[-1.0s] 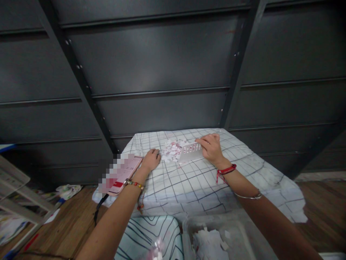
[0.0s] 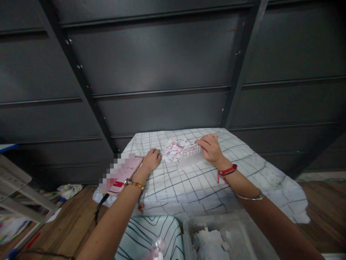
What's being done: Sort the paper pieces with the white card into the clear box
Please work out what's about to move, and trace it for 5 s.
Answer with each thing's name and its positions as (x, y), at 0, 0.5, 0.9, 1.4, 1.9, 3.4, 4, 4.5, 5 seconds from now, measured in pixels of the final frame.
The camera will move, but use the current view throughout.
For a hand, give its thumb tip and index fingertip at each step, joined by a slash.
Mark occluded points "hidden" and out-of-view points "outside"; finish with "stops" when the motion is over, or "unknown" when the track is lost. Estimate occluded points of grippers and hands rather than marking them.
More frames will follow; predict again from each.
white slotted plastic card: (191, 155) (189, 156) (191, 154) (191, 167) (168, 197) (191, 149) (197, 151) (199, 148) (199, 149)
left hand: (160, 154)/(161, 151) (161, 156)/(162, 150) (162, 157)/(162, 151) (156, 180)/(156, 167) (153, 179)/(154, 167) (162, 157)/(161, 149) stops
right hand: (201, 145)/(193, 144) (198, 146)/(192, 146) (204, 144)/(195, 143) (210, 161)/(201, 159) (187, 187)/(181, 193) (203, 143)/(197, 140) (209, 146)/(199, 141) stops

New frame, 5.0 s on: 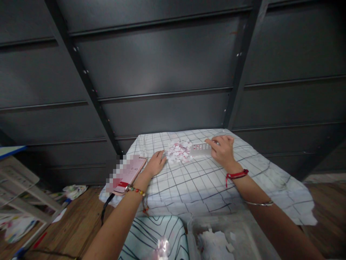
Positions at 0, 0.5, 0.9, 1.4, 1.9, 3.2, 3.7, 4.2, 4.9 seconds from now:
white slotted plastic card: (202, 150) (203, 152) (204, 152) (204, 151) (204, 152) (197, 153) (196, 156) (196, 154) (198, 152)
right hand: (214, 146)/(204, 142) (214, 145)/(206, 143) (214, 145)/(206, 143) (214, 145)/(207, 143) (216, 145)/(209, 143) (211, 146)/(201, 144) (208, 147)/(198, 146) (208, 145)/(198, 144) (211, 144)/(202, 143)

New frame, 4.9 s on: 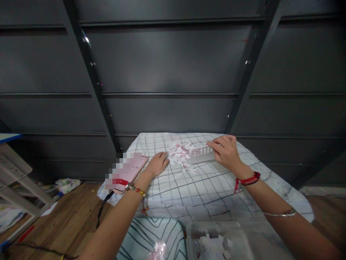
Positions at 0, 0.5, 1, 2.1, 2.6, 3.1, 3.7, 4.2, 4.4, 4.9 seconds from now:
white slotted plastic card: (202, 155) (202, 156) (202, 157) (202, 159) (200, 158) (207, 159) (200, 156) (208, 159) (210, 167) (214, 174)
small white paper piece: (194, 171) (194, 171) (194, 171) (194, 171) (194, 171) (194, 171) (194, 171) (194, 171) (194, 171) (201, 184)
left hand: (169, 159)/(169, 154) (168, 159)/(169, 153) (168, 159)/(169, 153) (175, 166)/(177, 156) (175, 165)/(177, 157) (175, 164)/(177, 157) (174, 164)/(177, 157) (176, 171)/(178, 158) (177, 177)/(177, 160) (174, 192)/(175, 167)
right hand: (216, 148)/(207, 146) (216, 149)/(207, 147) (217, 149)/(207, 147) (220, 152)/(210, 150) (216, 151)/(206, 149) (222, 151)/(211, 150) (216, 149)/(205, 147) (223, 154)/(214, 152) (225, 159)/(216, 158) (231, 165)/(220, 165)

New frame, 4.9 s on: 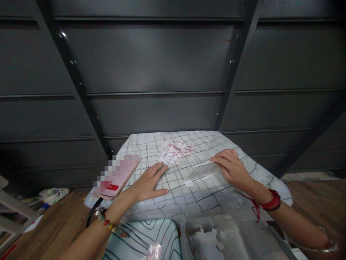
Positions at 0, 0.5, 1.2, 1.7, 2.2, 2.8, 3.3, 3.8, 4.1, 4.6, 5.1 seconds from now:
white slotted plastic card: (204, 172) (216, 190) (191, 156) (192, 161) (194, 163) (189, 159) (192, 159) (192, 157) (189, 160) (188, 162) (191, 172)
small pink paper piece: hidden hidden hidden (173, 171) (174, 175) (174, 175) (174, 175) (174, 175) (174, 175) (174, 175) (175, 181)
left hand: (167, 192)/(167, 167) (167, 192)/(168, 168) (166, 185)/(166, 167) (166, 185)/(165, 168) (166, 185)/(166, 169) (166, 185)/(166, 168) (166, 185)/(166, 168) (166, 185)/(166, 168) (166, 185)/(166, 169) (166, 185)/(166, 168) (157, 181)/(161, 169)
right hand: (219, 161)/(210, 163) (236, 172)/(225, 174) (205, 150)/(196, 148) (205, 153)/(196, 151) (208, 154)/(198, 153) (204, 152)/(194, 150) (206, 152)/(196, 150) (205, 150)/(197, 148) (204, 152)/(194, 150) (203, 154)/(193, 154) (208, 164)/(198, 164)

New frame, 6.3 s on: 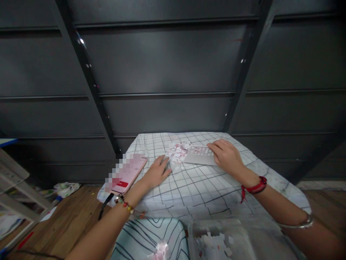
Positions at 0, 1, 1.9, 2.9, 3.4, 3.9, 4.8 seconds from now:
white slotted plastic card: (200, 155) (200, 155) (204, 160) (203, 162) (203, 163) (209, 159) (205, 171)
right hand: (215, 149)/(206, 147) (216, 149)/(206, 148) (220, 153)/(210, 152) (221, 155)/(210, 154) (223, 157)/(211, 157) (226, 155)/(214, 153) (224, 166)/(212, 165)

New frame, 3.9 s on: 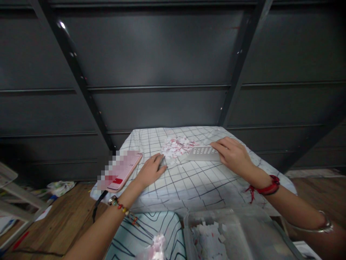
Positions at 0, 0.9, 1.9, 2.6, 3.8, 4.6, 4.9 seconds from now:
white slotted plastic card: (204, 153) (199, 165) (184, 190) (191, 154) (185, 158) (200, 166) (208, 175)
small white paper piece: hidden hidden hidden hidden (177, 173) (183, 177) (187, 184)
left hand: (166, 166)/(165, 156) (165, 166)/(165, 156) (157, 182)/(158, 167) (161, 176)/(160, 160) (172, 175)/(165, 156) (178, 190)/(172, 161) (178, 192)/(172, 162)
right hand: (221, 149)/(209, 147) (219, 159)/(207, 159) (208, 185)/(195, 185) (206, 147)/(197, 146) (201, 148)/(191, 148) (217, 155)/(205, 157) (225, 159)/(215, 164)

